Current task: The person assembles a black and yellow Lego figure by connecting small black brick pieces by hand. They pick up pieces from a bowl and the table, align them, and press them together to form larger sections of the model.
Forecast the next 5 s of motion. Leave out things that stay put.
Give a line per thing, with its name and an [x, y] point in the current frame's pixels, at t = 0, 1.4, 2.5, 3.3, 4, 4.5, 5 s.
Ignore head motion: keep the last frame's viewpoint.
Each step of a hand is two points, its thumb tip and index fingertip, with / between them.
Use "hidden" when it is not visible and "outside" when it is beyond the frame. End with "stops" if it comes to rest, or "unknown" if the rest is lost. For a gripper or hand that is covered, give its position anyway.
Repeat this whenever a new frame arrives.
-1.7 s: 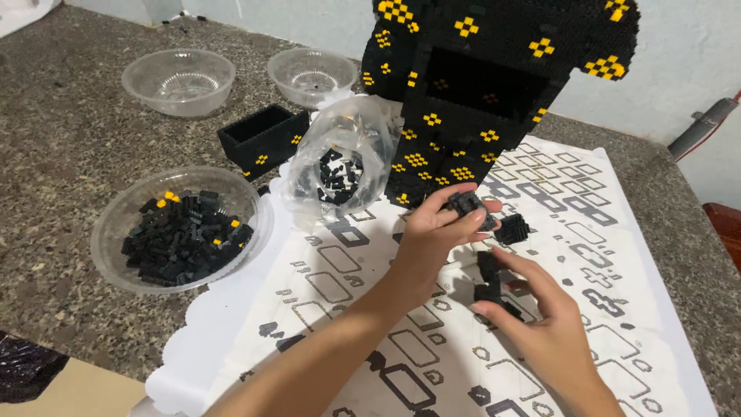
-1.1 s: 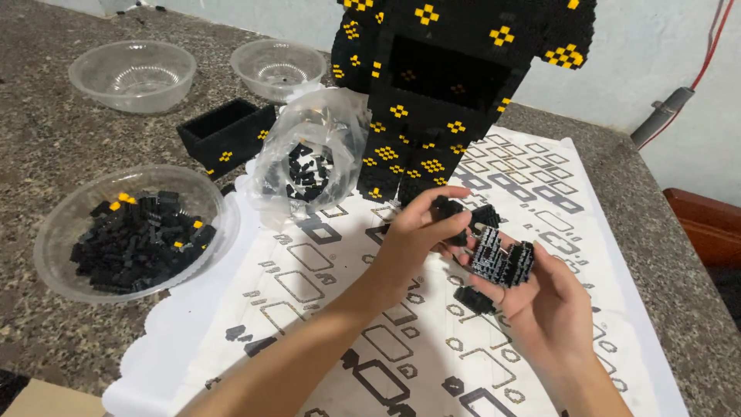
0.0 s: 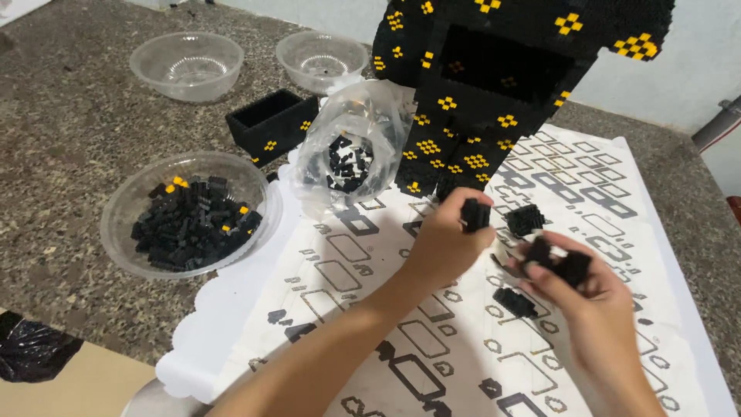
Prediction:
large black brick assembly: [557, 262] [576, 255] [563, 248] [545, 256] [546, 262] [556, 263] [563, 259]
narrow black brick section: [475, 214] hidden [492, 218] [505, 238] [506, 249] [511, 259] [497, 250]
left hand: [484, 233]/[492, 211] [499, 268]/[504, 258] [515, 223]/[509, 208] [542, 258]/[552, 229] [547, 252]/[563, 223] [554, 265]/[581, 248] [550, 272]/[558, 246]
right hand: [529, 273]/[542, 237] [556, 254]/[574, 234] [579, 268]/[567, 241] [531, 280]/[594, 210] [516, 294]/[545, 225] [544, 285]/[550, 225] [553, 277]/[562, 228]

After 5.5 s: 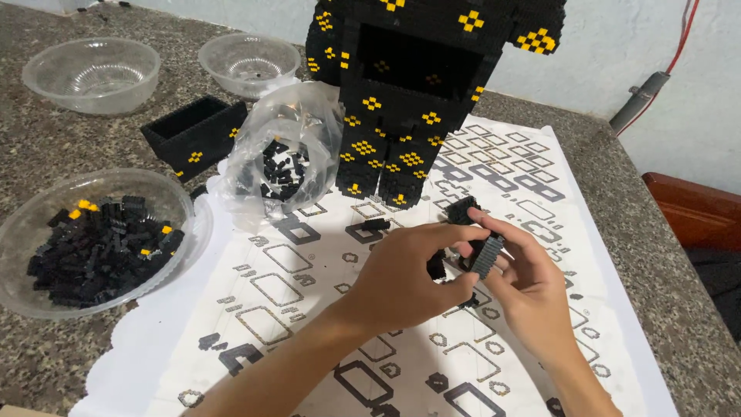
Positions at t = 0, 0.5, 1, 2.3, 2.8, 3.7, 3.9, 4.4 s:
narrow black brick section: [437, 265] [441, 270] [449, 278] [431, 264] [441, 271] [411, 280] [413, 280] [450, 237]
left hand: [468, 272]/[485, 233] [464, 280]/[488, 231] [471, 282]/[486, 233] [465, 272]/[472, 275] [463, 267]/[470, 249] [370, 254]/[367, 259] [417, 293]/[416, 255] [438, 245]/[440, 233]
right hand: [481, 262]/[482, 223] [481, 267]/[482, 218] [491, 266]/[484, 208] [473, 290]/[478, 218] [470, 280]/[478, 216] [491, 249]/[483, 221] [490, 248]/[480, 221] [482, 254]/[476, 219]

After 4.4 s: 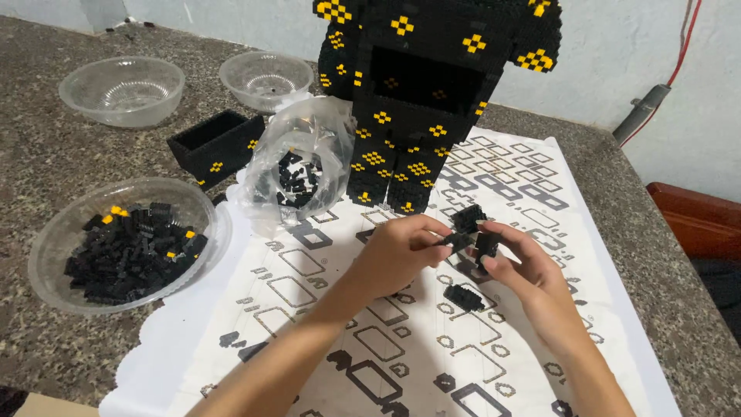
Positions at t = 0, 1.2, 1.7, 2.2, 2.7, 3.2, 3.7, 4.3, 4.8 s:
large black brick assembly: [486, 249] [480, 249] [480, 248] [479, 249] [480, 249] [490, 248] [490, 258] [477, 258] [462, 270]
narrow black brick section: [456, 241] [453, 246] [448, 246] [422, 240] [428, 239] [442, 233] [450, 234] [432, 238] [428, 240]
left hand: [445, 249]/[447, 239] [451, 262]/[453, 239] [439, 256]/[454, 238] [447, 241]/[447, 242] [458, 246]/[457, 244] [453, 243]/[451, 227] [459, 242]/[470, 221] [446, 237]/[448, 253] [446, 232]/[450, 244]
right hand: [487, 257]/[481, 225] [486, 258]/[479, 224] [488, 257]/[481, 223] [484, 261]/[482, 222] [492, 257]/[486, 221] [504, 254]/[494, 217] [496, 260]/[501, 239] [485, 281]/[489, 239] [474, 288]/[470, 248]

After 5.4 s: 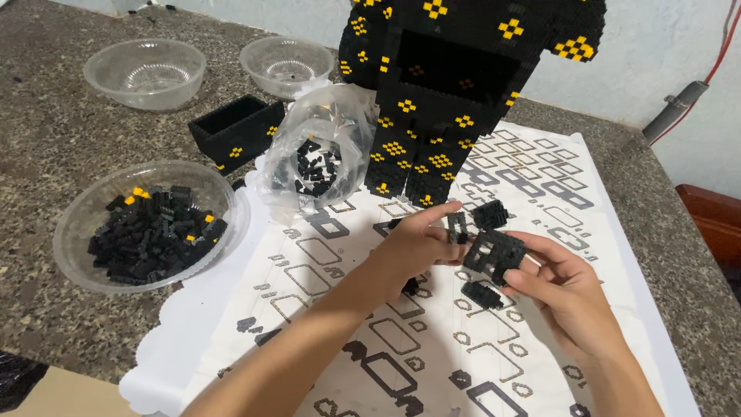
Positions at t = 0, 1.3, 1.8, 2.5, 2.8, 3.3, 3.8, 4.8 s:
large black brick assembly: [493, 256] [508, 245] [507, 244] [504, 246] [505, 248] [503, 249] [503, 249] [504, 243]
narrow black brick section: [457, 227] [469, 227] [464, 229] [475, 231] [477, 238] hidden hidden hidden
left hand: [458, 250]/[461, 206] [473, 242]/[483, 216] [473, 248]/[479, 222] [471, 252]/[490, 218] [480, 243]/[494, 212] [480, 221]/[496, 212] [483, 221]/[499, 216] [491, 246]/[492, 222]
right hand: [509, 275]/[506, 239] [522, 255]/[519, 229] [522, 255]/[520, 230] [520, 257]/[517, 231] [519, 259]/[519, 233] [516, 260]/[513, 237] [514, 259]/[512, 235] [513, 261]/[514, 229]

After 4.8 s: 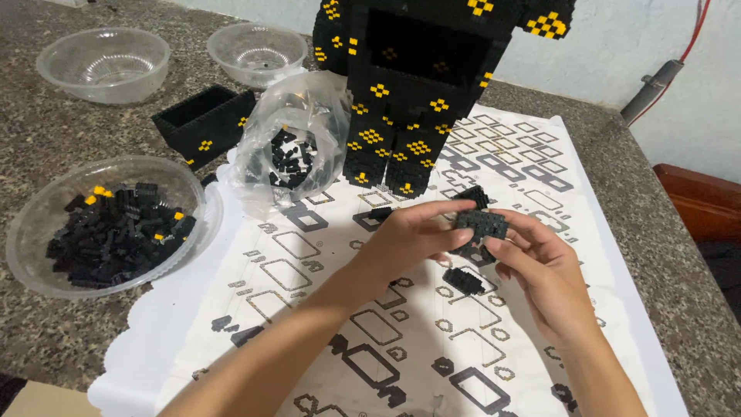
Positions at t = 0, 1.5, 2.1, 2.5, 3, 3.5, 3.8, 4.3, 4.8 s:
large black brick assembly: [482, 228] [483, 247] [494, 241] [491, 251] [499, 257] [510, 241] [509, 240] [518, 234] [517, 233]
left hand: [468, 232]/[470, 208] [470, 257]/[475, 238] [476, 244]/[483, 222] [470, 252]/[473, 235] [472, 253]/[481, 239] [404, 224]/[413, 226] [371, 303]/[393, 269] [459, 296]/[468, 273] [422, 299]/[433, 257]
right hand: [491, 246]/[492, 214] [479, 261]/[490, 236] [492, 248]/[495, 225] [480, 264]/[484, 224] [479, 264]/[479, 223] [506, 239]/[501, 209] [507, 235]/[499, 209] [517, 228]/[511, 206] [517, 229]/[510, 206]

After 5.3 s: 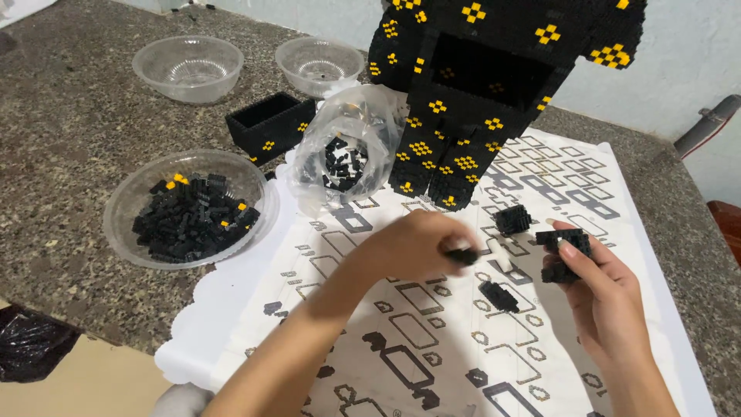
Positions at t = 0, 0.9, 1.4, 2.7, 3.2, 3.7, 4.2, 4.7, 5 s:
slotted black brick section: [461, 255] [474, 218] [473, 231] [475, 236] [479, 237] [481, 245] [478, 246] stops
left hand: [459, 272]/[474, 256] [488, 236]/[492, 201] [495, 244]/[493, 228] [478, 201]/[500, 214] [482, 206]/[505, 217] [487, 214]/[504, 230] [486, 214]/[500, 231] [484, 210]/[497, 229] [484, 212]/[494, 227]
right hand: [565, 250]/[556, 227] [562, 249]/[555, 225] [558, 250]/[551, 227] [552, 251]/[546, 230] stops

